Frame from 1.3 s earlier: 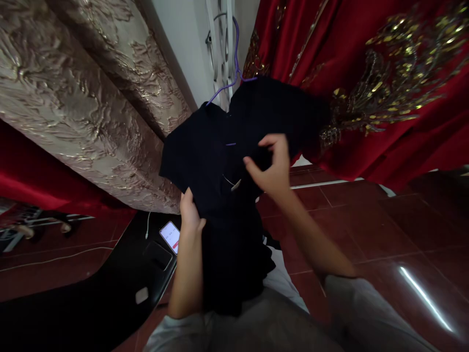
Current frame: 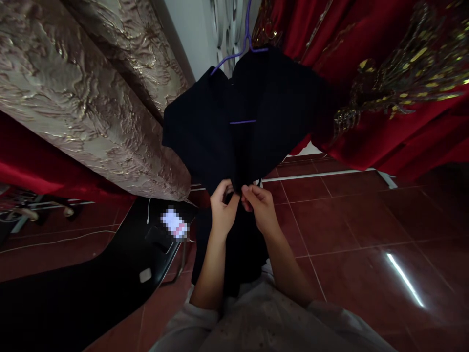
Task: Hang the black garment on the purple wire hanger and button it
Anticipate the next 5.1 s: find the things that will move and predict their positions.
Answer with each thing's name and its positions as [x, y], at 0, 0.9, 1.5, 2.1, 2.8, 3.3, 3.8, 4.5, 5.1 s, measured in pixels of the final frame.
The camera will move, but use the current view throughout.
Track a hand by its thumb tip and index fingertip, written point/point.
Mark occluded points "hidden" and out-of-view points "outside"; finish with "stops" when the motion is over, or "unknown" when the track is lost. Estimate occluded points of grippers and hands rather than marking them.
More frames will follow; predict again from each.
black garment: [238, 166] [240, 166] [242, 169] [245, 168] [246, 168] [245, 169] [246, 169] [238, 180] [241, 175]
left hand: [239, 191]/[239, 186] [246, 185]/[247, 185] [242, 128]/[243, 131] [256, 98]/[249, 121] [255, 113]/[245, 117] [268, 121]/[248, 126] [210, 108]/[205, 98] [247, 154]/[244, 158] [195, 68]/[193, 76]
right hand: [243, 186]/[243, 201] [268, 96]/[262, 113] [245, 131]/[250, 113] [249, 119]/[249, 132] [246, 129]/[249, 141] [242, 136]/[247, 144] [235, 138]/[238, 148] [251, 60]/[251, 84] [239, 123]/[245, 133]

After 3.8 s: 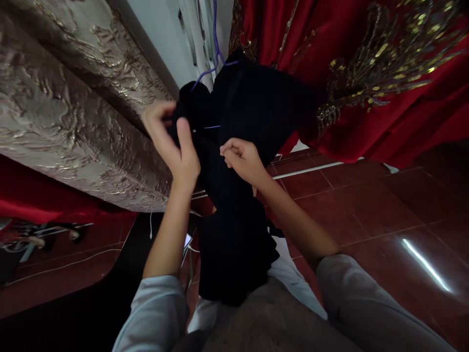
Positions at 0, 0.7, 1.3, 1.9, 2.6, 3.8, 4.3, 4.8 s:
black garment: [234, 178] [229, 189] [231, 183] [240, 196] [233, 218] [252, 184] [249, 176] [249, 175]
purple wire hanger: [218, 65] [218, 65] [218, 65] [218, 65] [218, 65] [250, 49] [217, 62] [217, 62]
left hand: [188, 127]/[183, 116] [236, 161]/[234, 165] [168, 92]/[171, 98] [212, 146]/[214, 150] [213, 174]/[215, 180] [190, 125]/[197, 123] [168, 103]/[167, 104] [168, 120]/[174, 119]
right hand: [221, 148]/[225, 157] [222, 78]/[224, 99] [224, 133]/[231, 142] [271, 169]/[269, 175] [219, 158]/[220, 153] [308, 96]/[350, 22] [315, 75]/[314, 79] [335, 46]/[311, 76]

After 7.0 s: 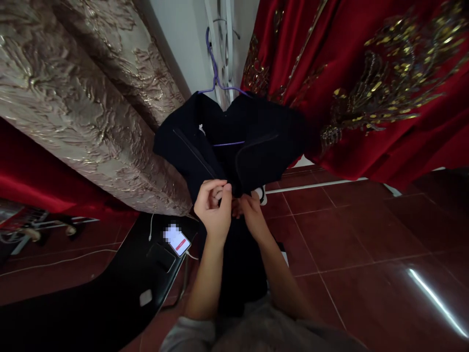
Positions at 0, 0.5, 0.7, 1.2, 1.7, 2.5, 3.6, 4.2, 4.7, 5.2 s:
black garment: [236, 186] [235, 187] [235, 188] [226, 180] [230, 186] [236, 216] [231, 210] [230, 213] [228, 215] [254, 183]
purple wire hanger: [220, 93] [220, 93] [220, 93] [220, 93] [220, 93] [220, 93] [220, 93] [246, 101] [241, 91] [219, 71]
left hand: [229, 185]/[228, 184] [234, 198]/[233, 197] [228, 196]/[221, 184] [236, 190]/[236, 189] [228, 122]/[225, 123] [214, 162]/[213, 165] [169, 164]/[174, 166] [173, 152]/[186, 142] [159, 131]/[173, 116] [166, 117]/[164, 115]
right hand: [235, 192]/[236, 204] [241, 200]/[240, 203] [242, 197]/[240, 205] [233, 120]/[231, 143] [229, 125]/[230, 141] [249, 183]/[255, 182] [249, 126]/[260, 137] [259, 134]/[261, 141] [269, 161]/[265, 119] [317, 69]/[308, 79]

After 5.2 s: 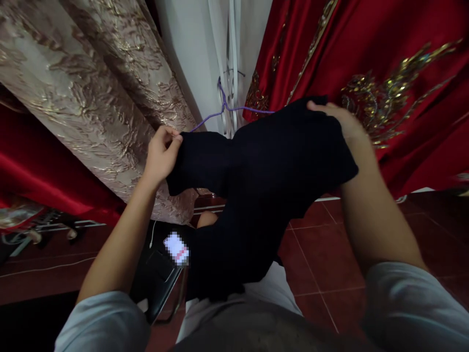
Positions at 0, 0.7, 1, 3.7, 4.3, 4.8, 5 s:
black garment: [253, 196] [252, 193] [233, 205] [235, 224] [229, 221] [235, 206] [241, 203]
purple wire hanger: [226, 110] [213, 102] [180, 119] [236, 117] [238, 120] stops
right hand: [303, 107]/[297, 113] [347, 78]/[302, 90] [303, 119]/[251, 160] [288, 161]/[290, 126] [236, 193]/[234, 194] [234, 205]/[230, 203] [242, 204]/[243, 200]

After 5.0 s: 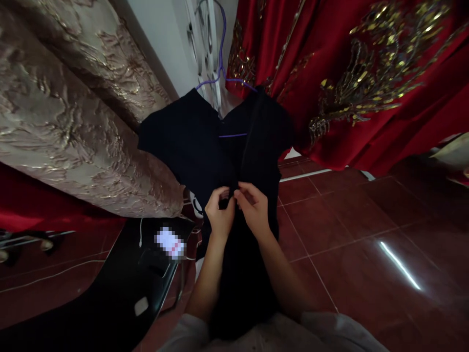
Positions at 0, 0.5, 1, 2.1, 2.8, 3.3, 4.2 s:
black garment: [234, 191] [236, 187] [235, 179] [236, 197] [235, 237] [222, 217] [221, 207]
purple wire hanger: [222, 84] [222, 84] [222, 84] [222, 84] [222, 84] [222, 84] [238, 93]
left hand: [232, 195]/[231, 193] [231, 199]/[236, 197] [247, 199]/[250, 198] [197, 169]/[195, 174] [233, 183]/[237, 186] [181, 182]/[173, 184] [162, 125]/[161, 134]
right hand: [236, 192]/[236, 188] [238, 195]/[241, 200] [242, 83]/[238, 112] [240, 176]/[244, 184] [238, 166]/[239, 171] [236, 126]/[237, 131] [259, 132]/[263, 141]

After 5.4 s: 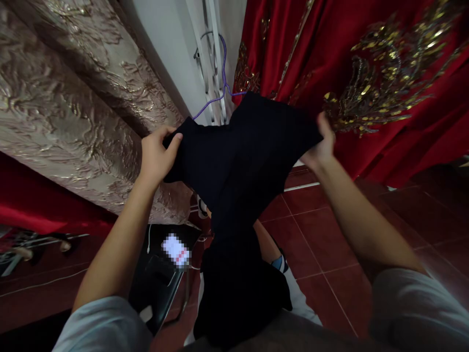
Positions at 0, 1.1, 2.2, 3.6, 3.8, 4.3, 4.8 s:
black garment: [236, 200] [212, 238] [234, 193] [230, 198] [230, 197] [233, 202] [226, 249]
purple wire hanger: [225, 96] [182, 194] [213, 104] stops
left hand: [181, 135]/[181, 135] [184, 197]/[180, 210] [236, 198]/[239, 192] [224, 148]/[223, 137] [204, 127]/[203, 125] [201, 179]/[202, 180] [224, 189]/[238, 188]
right hand: [316, 104]/[288, 124] [261, 165]/[258, 168] [245, 192]/[247, 208] [230, 130]/[232, 147] [230, 154]/[238, 165] [243, 181]/[247, 190] unknown

